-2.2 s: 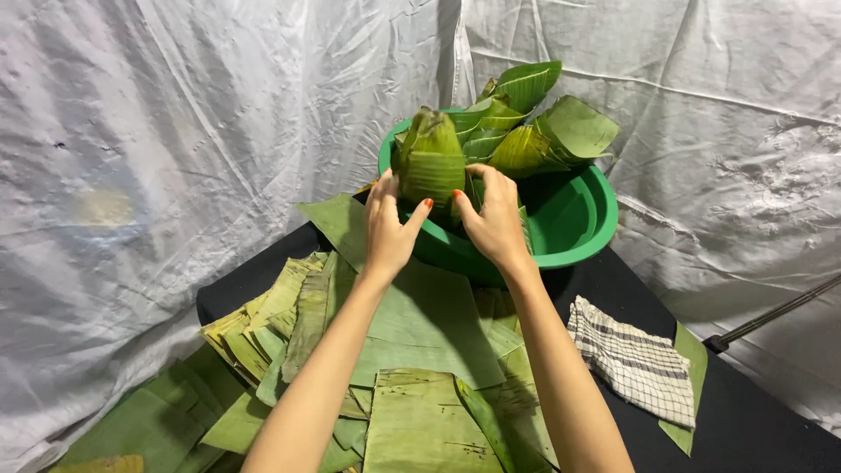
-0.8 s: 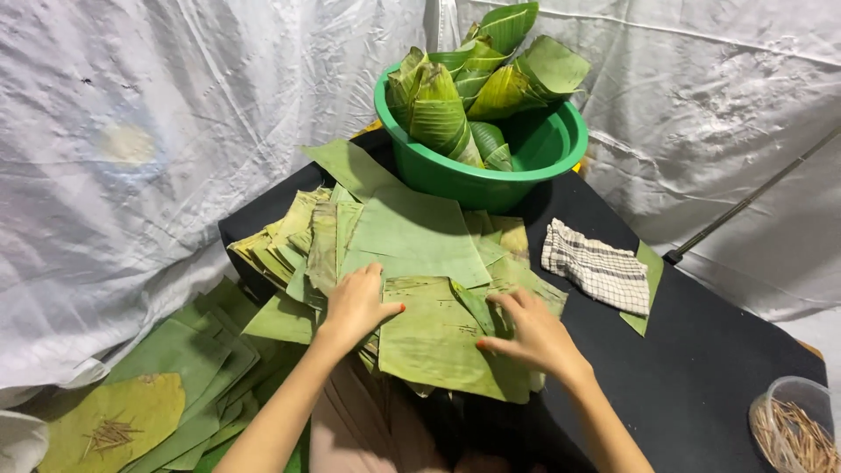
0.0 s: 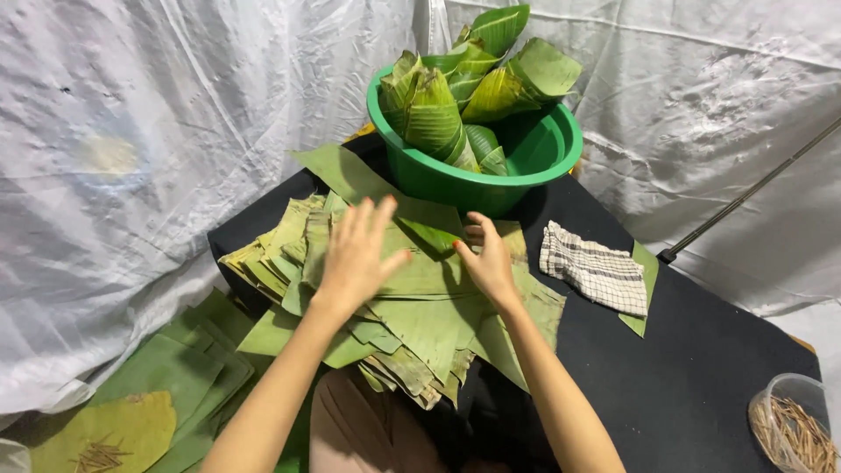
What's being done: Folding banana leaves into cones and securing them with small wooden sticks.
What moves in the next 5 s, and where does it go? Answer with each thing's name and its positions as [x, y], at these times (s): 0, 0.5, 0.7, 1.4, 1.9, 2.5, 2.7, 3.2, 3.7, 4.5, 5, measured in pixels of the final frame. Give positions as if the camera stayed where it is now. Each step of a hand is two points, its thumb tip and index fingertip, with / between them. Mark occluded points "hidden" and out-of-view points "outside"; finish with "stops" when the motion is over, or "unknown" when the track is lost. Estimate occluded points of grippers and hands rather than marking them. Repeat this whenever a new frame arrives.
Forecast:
squarish banana leaf piece with dark marks: [405, 256] [398, 250] [398, 245] [390, 241] [396, 243] [391, 236] [384, 234] [376, 232] [381, 234] [387, 242] [387, 242]
left hand: [404, 251]/[390, 196] [413, 290]/[413, 274] [404, 279]/[407, 271] [386, 270]/[420, 256] [428, 336]/[428, 282] [419, 305]/[420, 277] [407, 285]/[410, 269] [394, 277]/[395, 264] [413, 294]/[406, 270] [419, 300]/[420, 278] [413, 300]/[417, 275]
right hand: [458, 245]/[469, 214] [479, 278]/[475, 266] [493, 284]/[490, 272] [486, 292]/[494, 268] [488, 285]/[501, 262] [485, 292]/[494, 277] [493, 291]/[499, 274] [511, 294]/[519, 273] [498, 295]/[502, 294] [522, 297]/[515, 286] [517, 302]/[510, 292]

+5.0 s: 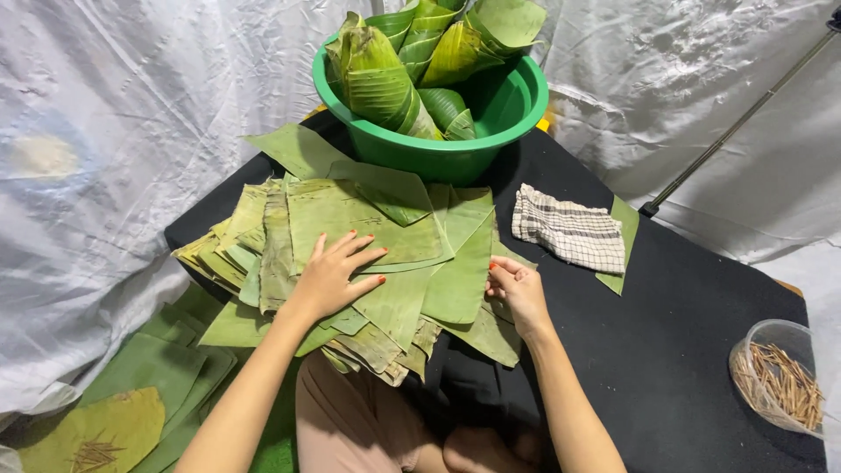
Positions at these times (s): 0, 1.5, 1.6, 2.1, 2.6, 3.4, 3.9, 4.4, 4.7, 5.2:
long yellow-green banana leaf: hidden hidden hidden [491, 231] [497, 227] [516, 227] [578, 248] [668, 250] [516, 244] [405, 260]
left hand: [382, 278]/[385, 252] [430, 264]/[444, 245] [443, 282]/[441, 248] [438, 274]/[411, 234] [435, 270]/[405, 232] [434, 272]/[403, 231] [432, 272]/[400, 227] [478, 226]/[500, 227] [418, 226]/[399, 199] [299, 233]/[292, 206]
right hand: [491, 269]/[485, 259] [484, 269]/[480, 272] [483, 268]/[478, 271] [473, 249]/[469, 247] [512, 235]/[512, 230] [537, 224]/[534, 218] [667, 258]/[659, 247] [785, 319]/[777, 303] [638, 266]/[635, 255] [514, 261]/[509, 258]

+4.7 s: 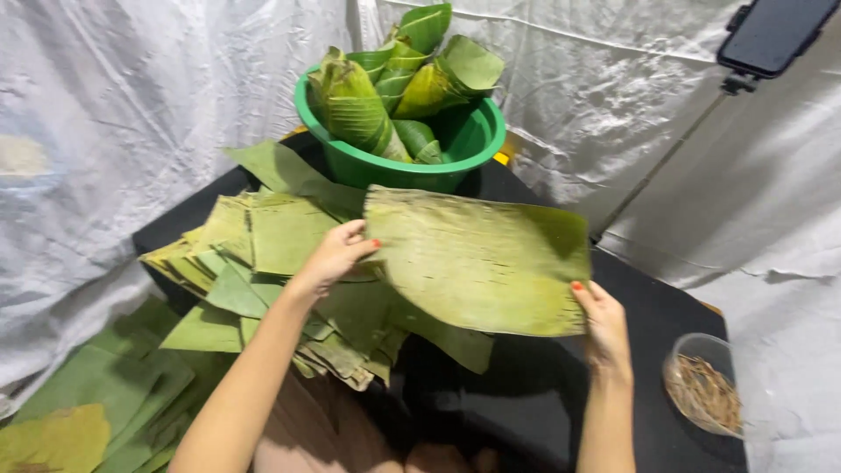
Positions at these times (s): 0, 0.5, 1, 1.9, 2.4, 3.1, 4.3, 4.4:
long yellow-green banana leaf: [476, 263] [374, 274] [430, 271] [563, 355] [582, 360] [552, 334] [573, 298] [573, 299]
left hand: [389, 240]/[372, 217] [274, 243]/[269, 218] [318, 242]/[336, 230] [469, 315]/[491, 315] [511, 313]/[498, 323] [517, 299]/[494, 307] [548, 292]/[546, 305] [557, 293]/[556, 307]
right hand: [579, 287]/[577, 278] [473, 280]/[470, 278] [535, 283]/[532, 279] [656, 402]/[658, 396] [661, 398]/[669, 389] [525, 383]/[529, 361] [558, 342]/[594, 303] [560, 340]/[596, 305]

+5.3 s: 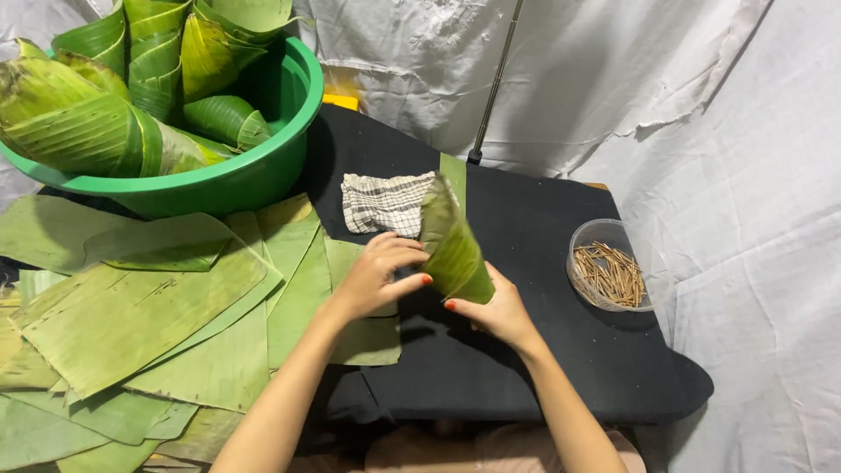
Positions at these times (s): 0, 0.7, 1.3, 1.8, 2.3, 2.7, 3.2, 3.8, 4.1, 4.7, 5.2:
long yellow-green banana leaf: [455, 250] [446, 250] [436, 260] [431, 256] [429, 258] [430, 258] [427, 257] [439, 249] [530, 247] [565, 281] [567, 283]
left hand: [424, 277]/[424, 259] [436, 276]/[431, 282] [443, 306]/[430, 287] [426, 283]/[421, 268] [425, 286]/[421, 269] [426, 286]/[424, 267] [425, 286]/[423, 266] [445, 279]/[438, 254] [529, 276]/[520, 256] [562, 308]/[554, 290] [564, 305]/[556, 292]
right hand: [444, 305]/[458, 274] [435, 309]/[465, 253] [433, 319]/[454, 249] [480, 273]/[461, 261] [476, 276]/[460, 265] [475, 275]/[460, 265] [469, 277]/[456, 265] [500, 286]/[491, 264] [594, 296]/[581, 277] [598, 277]/[601, 282] [616, 275]/[611, 270]

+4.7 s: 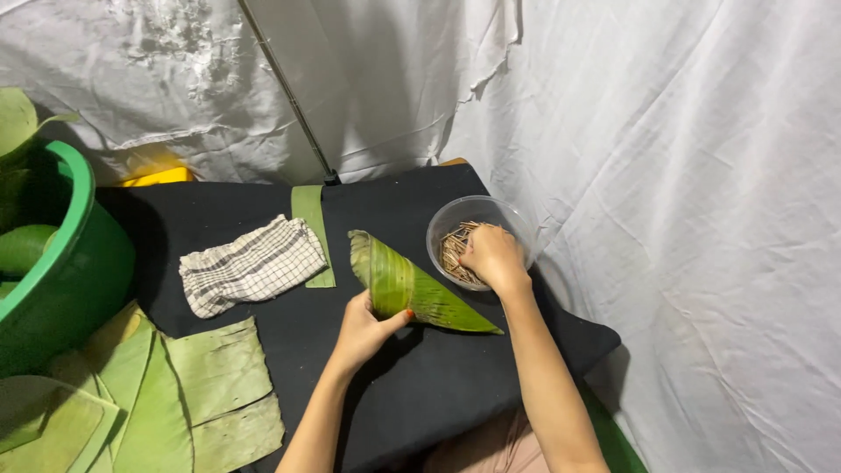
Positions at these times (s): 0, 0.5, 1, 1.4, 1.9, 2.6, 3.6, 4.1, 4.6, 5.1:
long yellow-green banana leaf: [410, 286] [412, 288] [410, 288] [389, 284] [240, 328] [231, 340] [229, 340] [229, 341] [240, 341] [247, 341]
small wooden stick: hidden hidden hidden [435, 219] [280, 332] [258, 356] [253, 362] [252, 364] [269, 346] [276, 345]
left hand: [413, 316]/[405, 300] [412, 314]/[406, 301] [408, 317]/[405, 307] [392, 312]/[387, 303] [252, 366]/[247, 345] [262, 362]/[256, 351] [263, 365]/[249, 338] [259, 367]/[247, 337] [255, 374]/[242, 330] [256, 377]/[239, 324]
right hand: [466, 259]/[471, 262] [469, 255]/[464, 252] [466, 255]/[468, 261] [445, 232]/[434, 217] [288, 333]/[296, 325] [269, 356]/[271, 356] [265, 363]/[265, 365] [263, 363]/[260, 369] [274, 339]/[271, 334] [279, 338]/[278, 338]

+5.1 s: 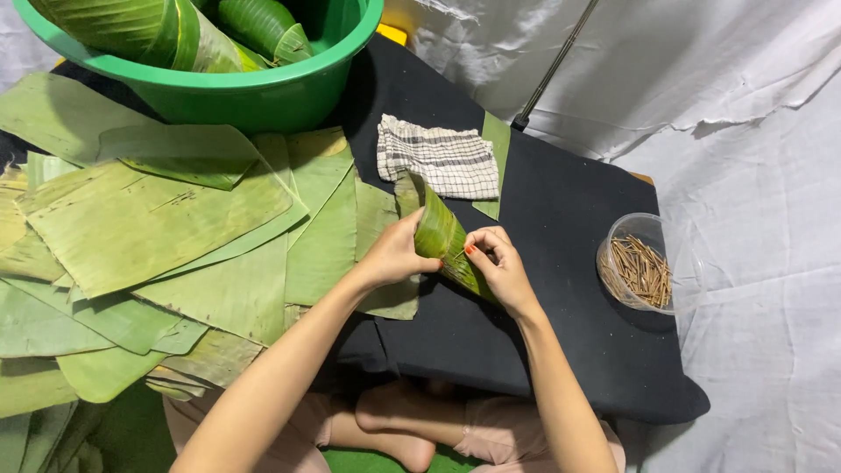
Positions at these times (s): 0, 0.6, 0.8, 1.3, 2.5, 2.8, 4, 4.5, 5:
long yellow-green banana leaf: [440, 234] [439, 233] [437, 233] [437, 232] [447, 209] [444, 202] [437, 228] [447, 231] [446, 209]
left hand: [442, 270]/[438, 215] [446, 270]/[431, 207] [443, 269]/[430, 210] [438, 264]/[441, 224] [441, 221]/[415, 182] [441, 219]/[389, 166] [443, 232]/[430, 201] [449, 248]/[440, 209] [451, 272]/[454, 224]
right hand: [466, 249]/[463, 248] [454, 261]/[454, 260] [456, 258]/[454, 254] [458, 256]/[458, 253] [466, 264]/[480, 217] [460, 264]/[478, 213] [460, 272]/[474, 222] [453, 280]/[456, 235] [437, 284]/[468, 226]

